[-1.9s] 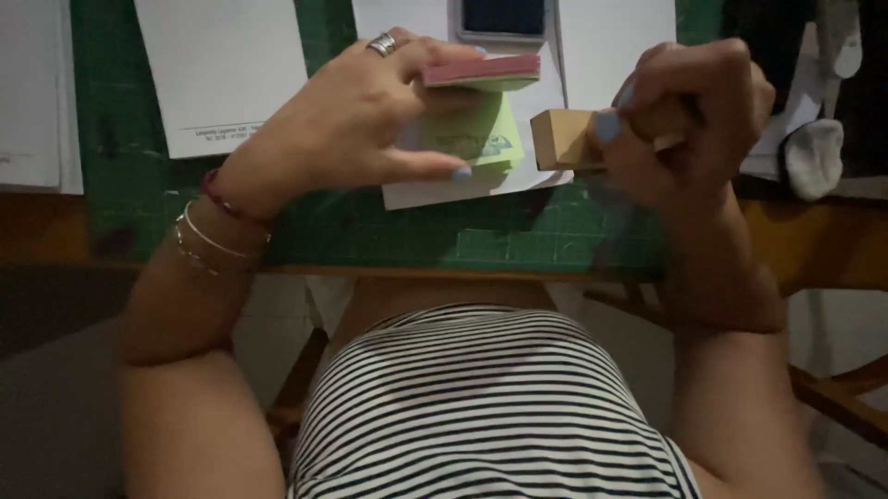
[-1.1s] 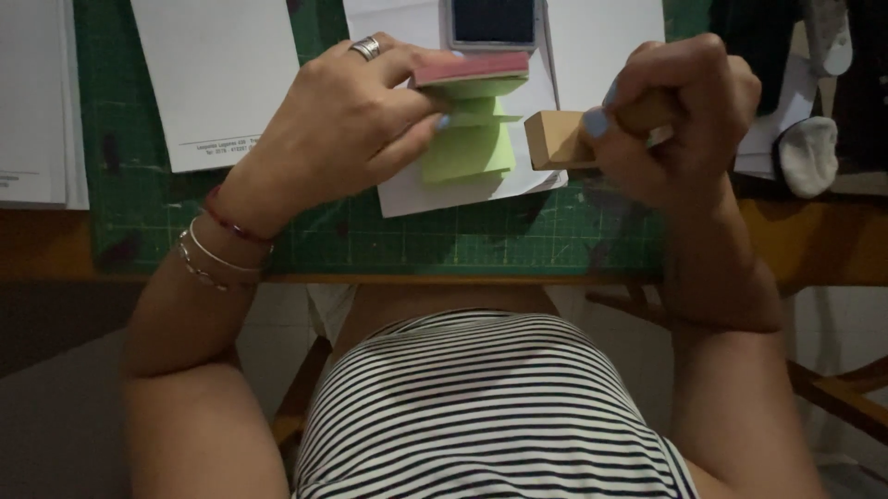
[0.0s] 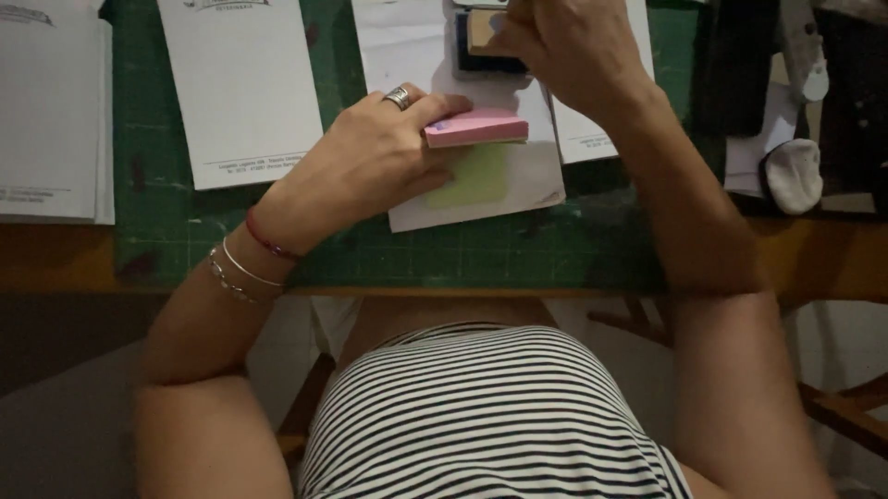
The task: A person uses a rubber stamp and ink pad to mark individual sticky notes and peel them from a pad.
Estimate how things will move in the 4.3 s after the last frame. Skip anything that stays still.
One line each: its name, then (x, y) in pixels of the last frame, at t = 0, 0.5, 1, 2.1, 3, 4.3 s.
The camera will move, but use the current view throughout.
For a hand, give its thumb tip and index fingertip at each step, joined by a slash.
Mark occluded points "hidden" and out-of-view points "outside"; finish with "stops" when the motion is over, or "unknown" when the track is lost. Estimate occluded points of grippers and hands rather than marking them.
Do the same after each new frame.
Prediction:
wooden rubber stamp: (495, 30) (498, 106) (502, 192) (476, 170) (594, 149) (611, 140)
pink and green sticky note pad: (473, 150) (469, 144) (468, 134) (469, 122) (467, 147) (468, 146)
left hand: (454, 169)/(460, 106) (446, 158)/(469, 111) (447, 138)/(465, 123) (450, 137)/(475, 114) (441, 214)/(463, 104) (442, 177)/(427, 135)

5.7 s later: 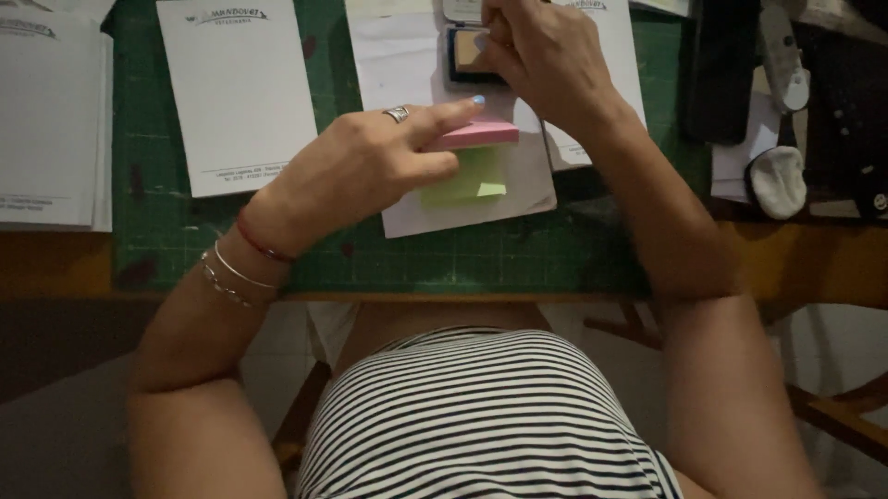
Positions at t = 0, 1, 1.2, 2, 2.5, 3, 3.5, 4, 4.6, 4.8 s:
wooden rubber stamp: (479, 46) (566, 54) (506, 198) (451, 184) (479, 193) (542, 182) (545, 186) (545, 225) (543, 213) (543, 213)
pink and green sticky note pad: (468, 155) (463, 154) (459, 150) (463, 131) (463, 147) (461, 150) (461, 148) (461, 138) stops
left hand: (429, 156)/(443, 155) (451, 154)/(444, 115) (445, 144)/(454, 120) (441, 130)/(454, 115) (444, 155)/(467, 124) (437, 211)/(450, 122) (436, 184)/(441, 124) (432, 145)/(443, 127) stops
right hand: (487, 42)/(497, 18) (603, 60)/(636, 39) (518, 184)/(544, 170) (454, 174)/(471, 166) (484, 180)/(499, 169) (549, 160)/(564, 146) (558, 168)/(551, 150) (536, 214)/(485, 173) (537, 198)/(484, 140) (536, 199)/(484, 140)

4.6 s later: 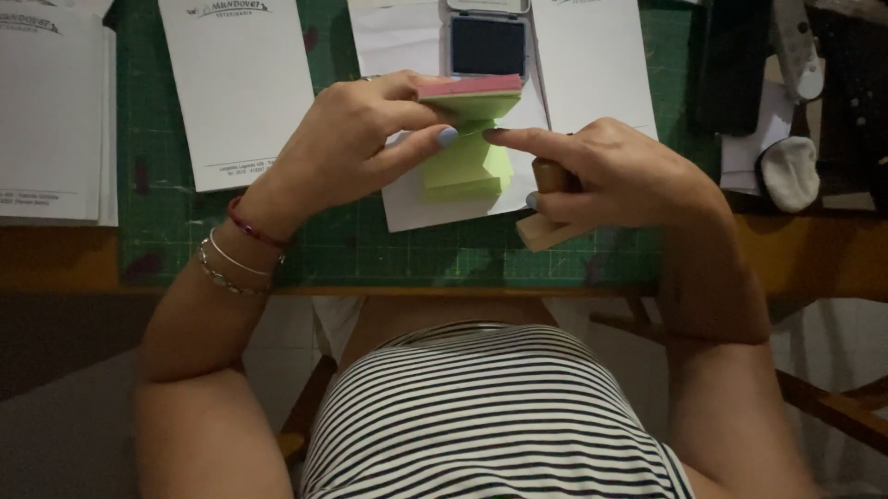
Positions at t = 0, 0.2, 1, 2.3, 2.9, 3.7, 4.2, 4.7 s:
wooden rubber stamp: (551, 211) (551, 210) (544, 216) (468, 42) stops
pink and green sticky note pad: (468, 132) (467, 132) (466, 129) (473, 144) stops
left hand: (444, 137)/(458, 118) (441, 136)/(455, 120) (452, 168)/(469, 113) (450, 150)/(478, 126) stops
right hand: (545, 195)/(491, 136) (543, 196)/(491, 136) (532, 203)/(487, 140) (475, 43)/(484, 9) (469, 40)/(477, 7) (461, 45)/(467, 15) stops

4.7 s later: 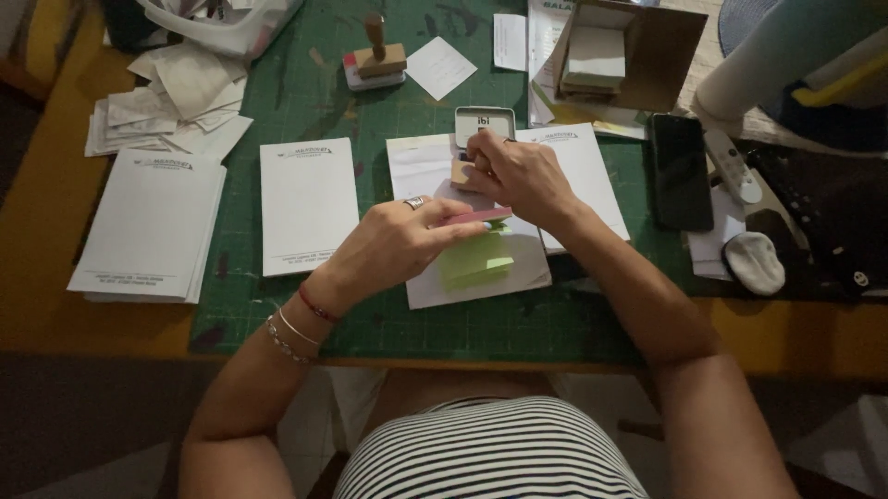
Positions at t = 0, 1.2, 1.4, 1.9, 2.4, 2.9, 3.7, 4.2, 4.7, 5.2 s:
wooden rubber stamp: (468, 172) (467, 171) (466, 173) (476, 163) (480, 168) (484, 162) (510, 315) (516, 284) (467, 269) (463, 271)
pink and green sticky note pad: (476, 244) (475, 241) (476, 242) (477, 255) (478, 258) (477, 256) (469, 235) (473, 242) (474, 231) (477, 226)
left hand: (457, 250)/(485, 230) (458, 250)/(484, 228) (460, 250)/(485, 226) (459, 245)/(499, 238) (468, 257)/(489, 250) (462, 243)/(479, 225) (453, 218)/(454, 191) (461, 237)/(465, 230) (461, 245)/(469, 239) (461, 246)/(470, 239)
right hand: (470, 171)/(473, 152) (470, 174)/(471, 155) (470, 173)/(471, 154) (480, 161)/(489, 137) (488, 165)/(495, 148) (494, 156)/(503, 139) (507, 303)/(501, 295) (517, 270)/(518, 256) (469, 262)/(480, 258) (467, 267)/(477, 260)

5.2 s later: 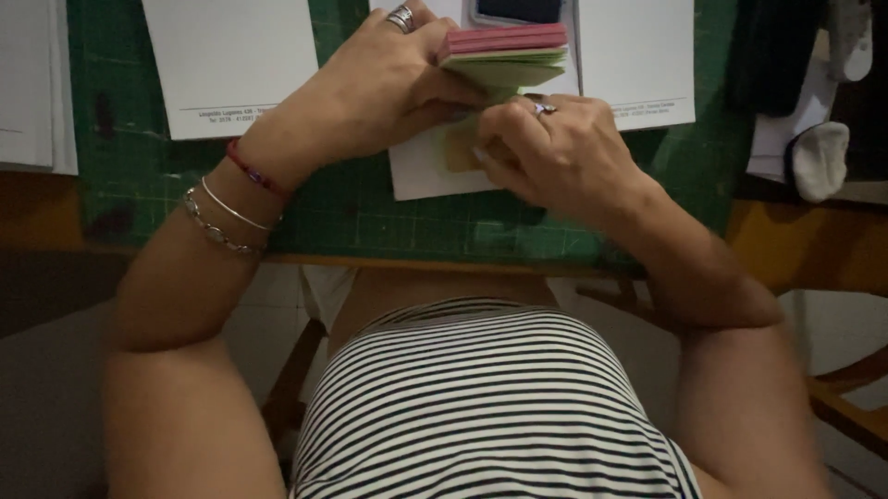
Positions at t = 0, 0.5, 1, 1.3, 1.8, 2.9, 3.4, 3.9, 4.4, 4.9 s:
wooden rubber stamp: (472, 147) (470, 148) (599, 133) (608, 131) (621, 118) outside outside outside (540, 164) (484, 155)
pink and green sticky note pad: (495, 78) (494, 80) (492, 98) (491, 99) (493, 93) (501, 122) (504, 124) (504, 122) (495, 96) (499, 82)
left hand: (471, 107)/(483, 98) (470, 108)/(495, 93) (470, 158)/(492, 63) (463, 168)/(470, 80) (464, 99)/(474, 80) (459, 108)/(456, 132) (464, 127)/(487, 131) (480, 117)/(473, 117) (477, 109)/(488, 80) (469, 111)/(494, 86)
right hand: (478, 141)/(494, 133) (482, 136)/(493, 127) (611, 108)/(635, 92) (621, 104)/(646, 86) (632, 84)/(661, 71) outside unknown

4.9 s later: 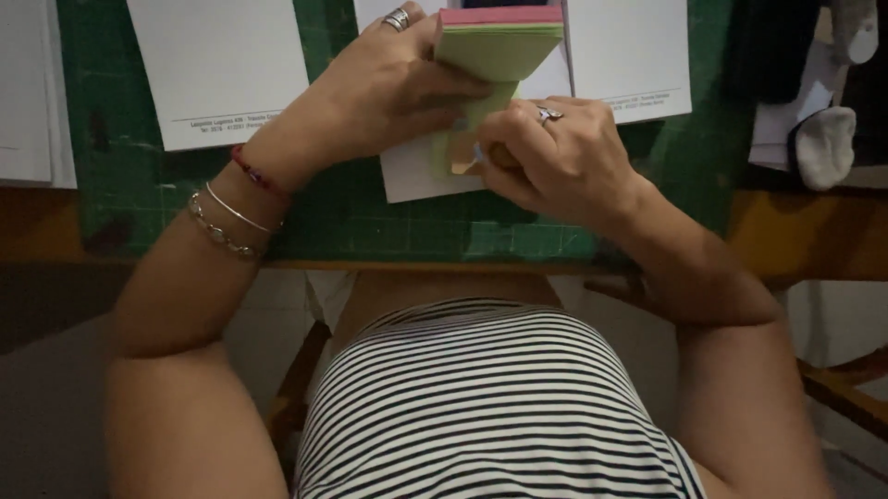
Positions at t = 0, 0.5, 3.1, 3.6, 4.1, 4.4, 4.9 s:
wooden rubber stamp: (476, 152) (464, 151) outside outside outside (523, 158) (495, 158)
pink and green sticky note pad: (490, 78) (493, 74) (503, 121) (503, 120) (496, 101) (496, 94) (495, 83)
left hand: (461, 108)/(485, 82) (474, 103)/(482, 88) (465, 99)/(507, 101) (461, 118)/(483, 123) (459, 95)/(497, 72) (455, 106)/(489, 88) (466, 116)/(491, 102)
right hand: (483, 139)/(495, 138) (479, 139)/(490, 139) outside unknown

